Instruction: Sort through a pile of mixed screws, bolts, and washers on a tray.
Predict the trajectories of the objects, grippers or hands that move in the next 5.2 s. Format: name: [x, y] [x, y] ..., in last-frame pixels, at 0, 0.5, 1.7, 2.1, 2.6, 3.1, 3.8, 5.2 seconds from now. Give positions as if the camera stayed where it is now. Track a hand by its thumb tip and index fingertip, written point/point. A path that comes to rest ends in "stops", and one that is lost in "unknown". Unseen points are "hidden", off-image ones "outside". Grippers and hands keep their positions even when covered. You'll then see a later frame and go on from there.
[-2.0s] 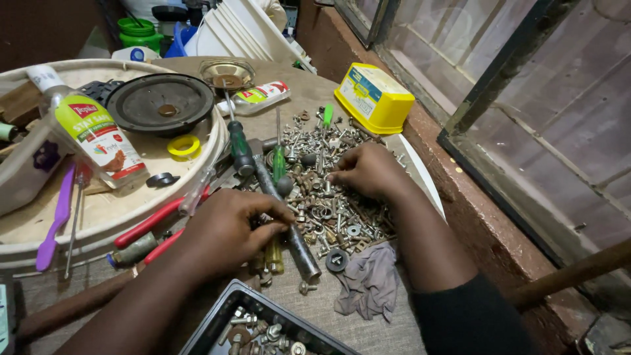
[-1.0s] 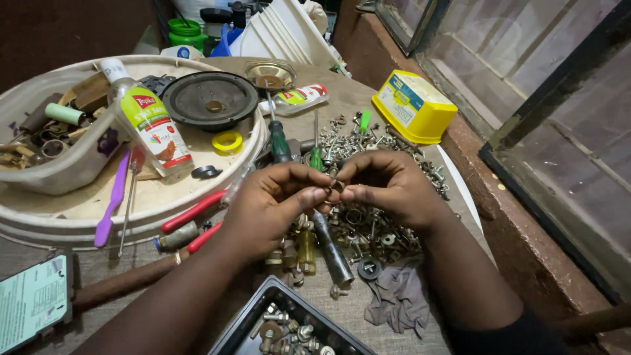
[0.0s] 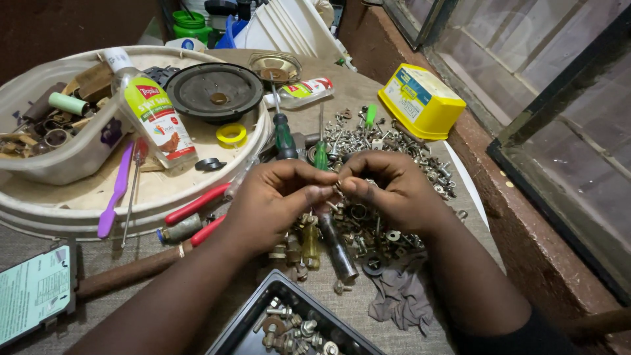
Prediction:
small silver bolt: [335, 189] [329, 182] [335, 195] [336, 203] [334, 205] [335, 205] [336, 214] [336, 212]
small dark nut: [339, 185] [336, 181] [414, 136] hidden hidden hidden hidden hidden
left hand: [328, 189]/[332, 178] [326, 182]/[329, 170] [332, 199]/[333, 183] [331, 205]/[338, 196] [328, 207]/[336, 197] [329, 210]/[336, 200] [330, 222]/[335, 206] [331, 222]/[336, 212]
right hand: [344, 182]/[340, 184] [342, 186]/[341, 174] [414, 141]/[417, 129] [372, 171]/[364, 165] [383, 175]/[376, 162] [383, 183]/[390, 181] [392, 165]/[369, 151] [409, 165]/[389, 136]

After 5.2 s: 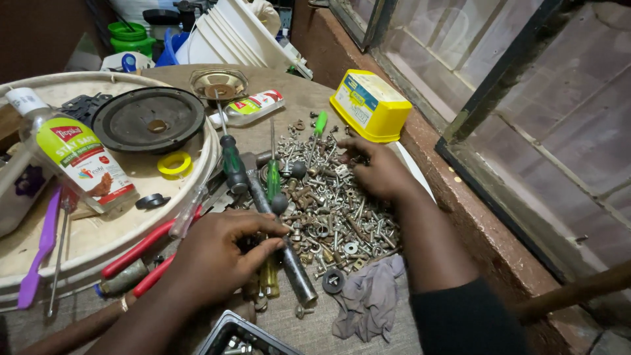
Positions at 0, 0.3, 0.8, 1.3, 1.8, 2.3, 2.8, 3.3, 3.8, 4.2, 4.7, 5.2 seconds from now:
crumpled gray-purple rag: [368, 299] [368, 299] [368, 299] [368, 299] [368, 299] [368, 299] [368, 299] [368, 299] [371, 326] [371, 331] [378, 321] [378, 321]
right hand: [360, 172]/[338, 145] [380, 141]/[372, 132] [356, 165]/[356, 149] [340, 186]/[344, 155] [374, 143]/[371, 133] [368, 232]/[371, 196] [351, 204]/[338, 192] [357, 232]/[356, 227] [389, 320]/[384, 313] [396, 317]/[381, 299] [417, 259]/[418, 246] [419, 263]/[417, 243]

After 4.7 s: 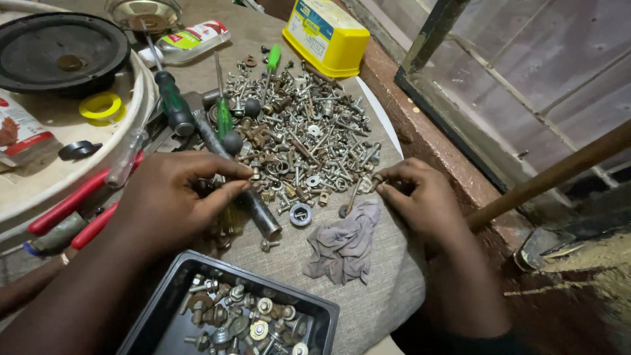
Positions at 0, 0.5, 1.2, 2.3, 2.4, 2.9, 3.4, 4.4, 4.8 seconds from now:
right hand: [379, 188]/[380, 177] [381, 191]/[378, 173] [381, 173]/[374, 165] [324, 150]/[328, 143] [333, 140]/[334, 133] [384, 162]/[384, 162] [369, 171]/[367, 162] [349, 160]/[334, 138] [348, 176]/[335, 163]

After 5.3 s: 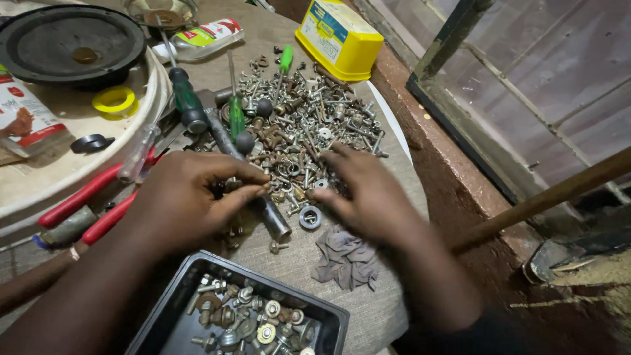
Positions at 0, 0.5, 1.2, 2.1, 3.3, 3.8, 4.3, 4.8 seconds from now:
small silver bolt: [268, 183] [268, 183] [263, 180] [256, 168] [252, 176] [248, 163] [237, 150] [265, 180]
left hand: [264, 192]/[267, 183] [264, 193]/[267, 180] [260, 188]/[263, 179] [252, 179]/[253, 167] [251, 184]/[255, 170] [237, 171]/[247, 157] [230, 153]/[242, 142] [257, 188]/[262, 175]
right hand: [317, 188]/[320, 149] [320, 240]/[304, 209] [314, 158]/[294, 151] [296, 168]/[269, 149] [299, 182]/[301, 179] [303, 151]/[304, 147] [269, 104]/[269, 89] [287, 134]/[286, 134]

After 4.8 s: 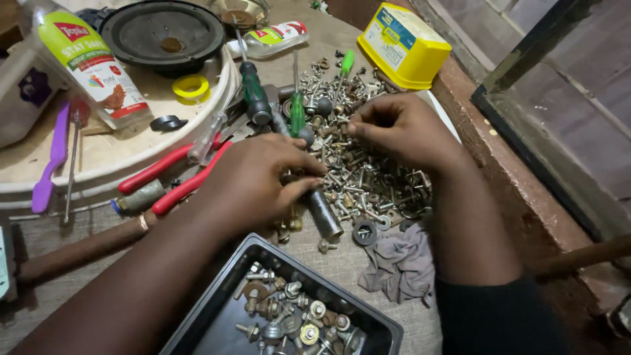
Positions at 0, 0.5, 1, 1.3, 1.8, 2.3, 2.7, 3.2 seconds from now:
small silver bolt: [323, 177] [323, 186] [315, 141] [315, 135] [313, 135] [316, 144] [314, 140] [320, 162]
small rusty nut: hidden [344, 162] [320, 135] [321, 126] [322, 125] [319, 134] [319, 128] [357, 134]
left hand: [315, 184]/[321, 172] [314, 189]/[321, 181] [311, 147]/[319, 129] [305, 137]/[315, 123] [303, 131]/[309, 121] [308, 140]/[318, 131] [306, 143]/[314, 131] [316, 159]/[322, 151]
right hand: [350, 134]/[348, 133] [346, 163]/[348, 157] [324, 134]/[317, 128] [331, 123]/[317, 112] [338, 122]/[327, 103] [326, 129]/[317, 134] [325, 124]/[320, 151] [358, 134]/[348, 124]

